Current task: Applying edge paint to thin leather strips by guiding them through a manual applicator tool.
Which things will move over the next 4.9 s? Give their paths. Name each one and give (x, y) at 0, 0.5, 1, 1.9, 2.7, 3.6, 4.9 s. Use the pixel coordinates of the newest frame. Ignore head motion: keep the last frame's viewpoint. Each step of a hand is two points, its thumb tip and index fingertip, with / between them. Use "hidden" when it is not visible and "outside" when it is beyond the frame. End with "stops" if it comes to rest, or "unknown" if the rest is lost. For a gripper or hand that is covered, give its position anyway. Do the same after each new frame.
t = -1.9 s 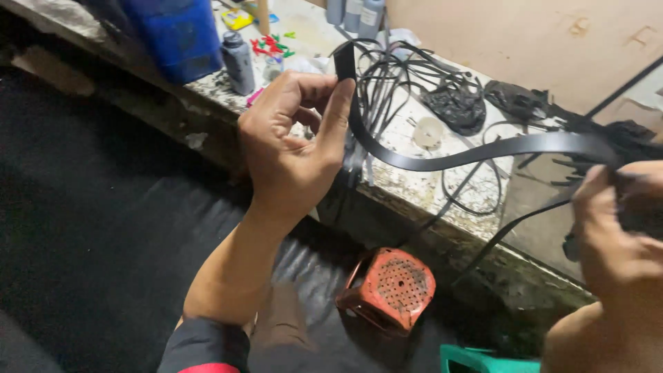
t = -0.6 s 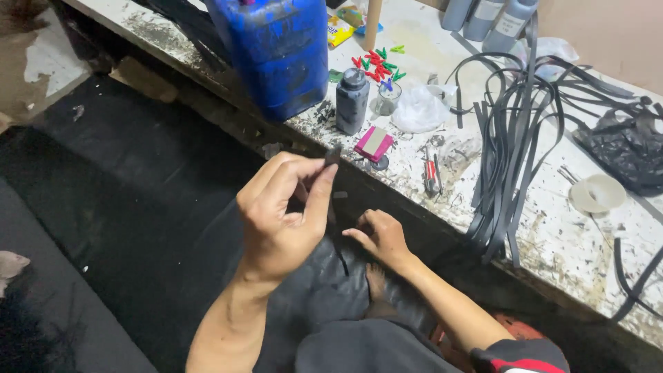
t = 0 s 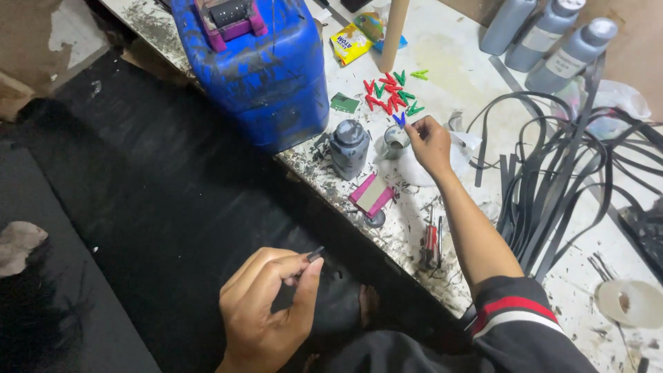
black leather strip: (316, 255) (333, 210) (325, 205) outside outside outside hidden
blue clothespin: (400, 121) (395, 125) (404, 117) (379, 337) outside outside hidden
left hand: (318, 260)/(310, 274) (309, 226)/(305, 237) (298, 217)/(299, 227) outside unknown
right hand: (407, 125)/(414, 133) (395, 117)/(400, 122) (396, 122)/(407, 113) (389, 356)/(380, 314) outside outside unknown

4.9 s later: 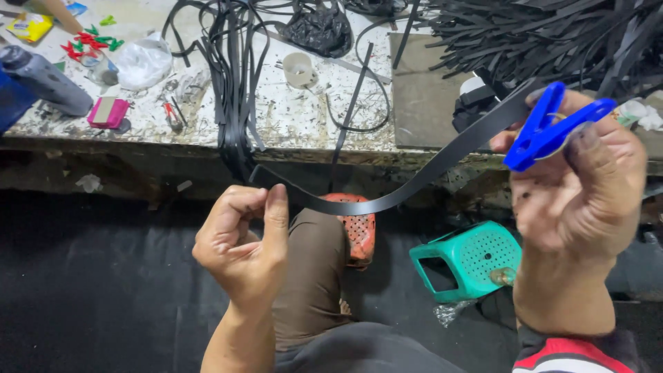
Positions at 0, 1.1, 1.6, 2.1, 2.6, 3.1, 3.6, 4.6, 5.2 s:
black leather strip: (440, 163) outside hidden hidden hidden hidden hidden hidden hidden
blue clothespin: (549, 128) outside outside outside hidden hidden hidden hidden hidden
left hand: (277, 190)/(268, 204) outside unknown
right hand: (576, 135)/(553, 103) outside outside outside unknown

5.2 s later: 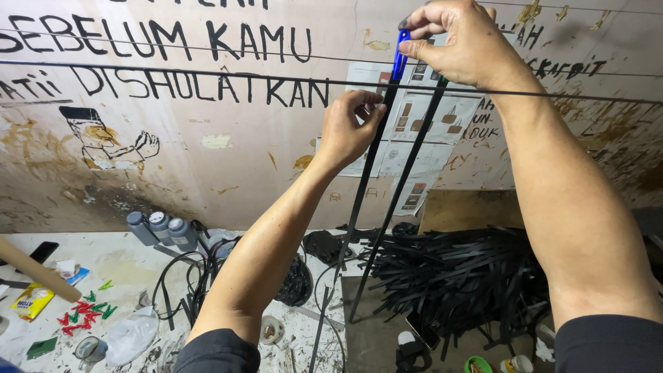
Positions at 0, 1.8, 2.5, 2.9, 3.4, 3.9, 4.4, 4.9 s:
black leather strip: (358, 199) (343, 237) (333, 246) stops
left hand: (384, 107)/(383, 102) (377, 173)/(376, 165) (356, 302)/(358, 289) (340, 326)/(345, 319) outside outside outside outside
right hand: (398, 49)/(404, 31) (383, 139)/(403, 124) (354, 301)/(357, 286) (362, 330)/(362, 321) outside/(341, 372) outside outside outside

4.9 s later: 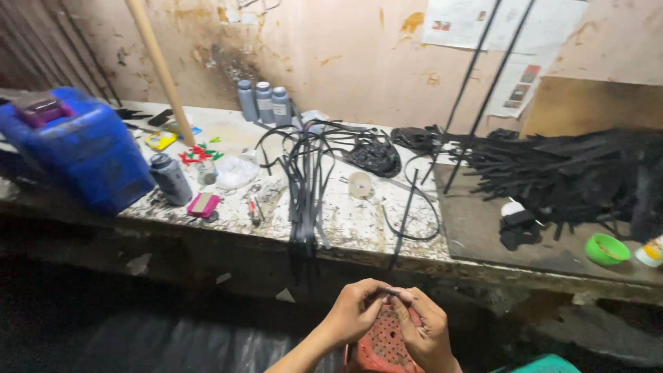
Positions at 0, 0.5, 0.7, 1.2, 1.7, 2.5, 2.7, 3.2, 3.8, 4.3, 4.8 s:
left hand: (383, 296)/(394, 292) (188, 294)/(193, 302) (115, 302)/(122, 310) (7, 264)/(13, 269) outside outside outside outside outside outside outside
right hand: (392, 301)/(386, 295) (166, 296)/(161, 289) (87, 297)/(83, 293) outside outside (36, 162)/(41, 163) (50, 165)/(56, 163) (66, 171)/(68, 169) outside outside outside

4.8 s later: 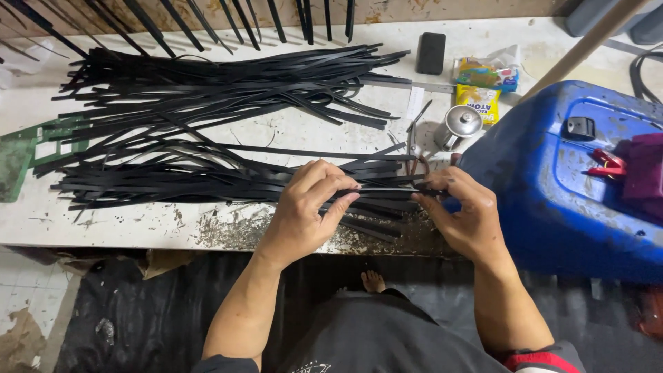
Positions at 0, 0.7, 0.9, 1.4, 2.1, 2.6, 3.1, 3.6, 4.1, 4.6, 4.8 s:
black leather strip: (381, 191) (401, 195) (429, 196) (644, 199) outside outside outside outside outside outside outside
left hand: (354, 194)/(359, 189) (378, 194)/(380, 184) (409, 193)/(415, 186) (649, 207)/(651, 184) outside outside outside outside (640, 148)/(646, 144) (644, 158)/(650, 158) (655, 161)/(657, 163)
right hand: (414, 194)/(428, 192) (453, 198)/(452, 198) (470, 208)/(471, 203) (661, 216)/outside outside outside outside outside outside outside outside

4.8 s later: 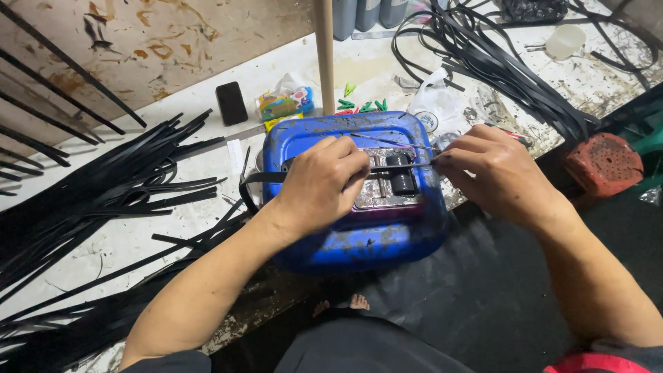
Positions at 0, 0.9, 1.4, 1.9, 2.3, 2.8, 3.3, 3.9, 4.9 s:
black leather strip: (388, 169) (408, 165) (404, 168) (404, 167) (399, 168) (399, 168) (401, 168) (408, 170) (412, 170)
left hand: (360, 172)/(362, 174) (382, 171)/(385, 173) stops
right hand: (439, 166)/(442, 168) (435, 162)/(439, 165) (425, 162)/(428, 166) (422, 162)/(424, 164) (412, 164)/(416, 166) (410, 165)/(415, 167) (414, 166)/(420, 168) (429, 167)/(435, 169) (441, 172)/(447, 175)

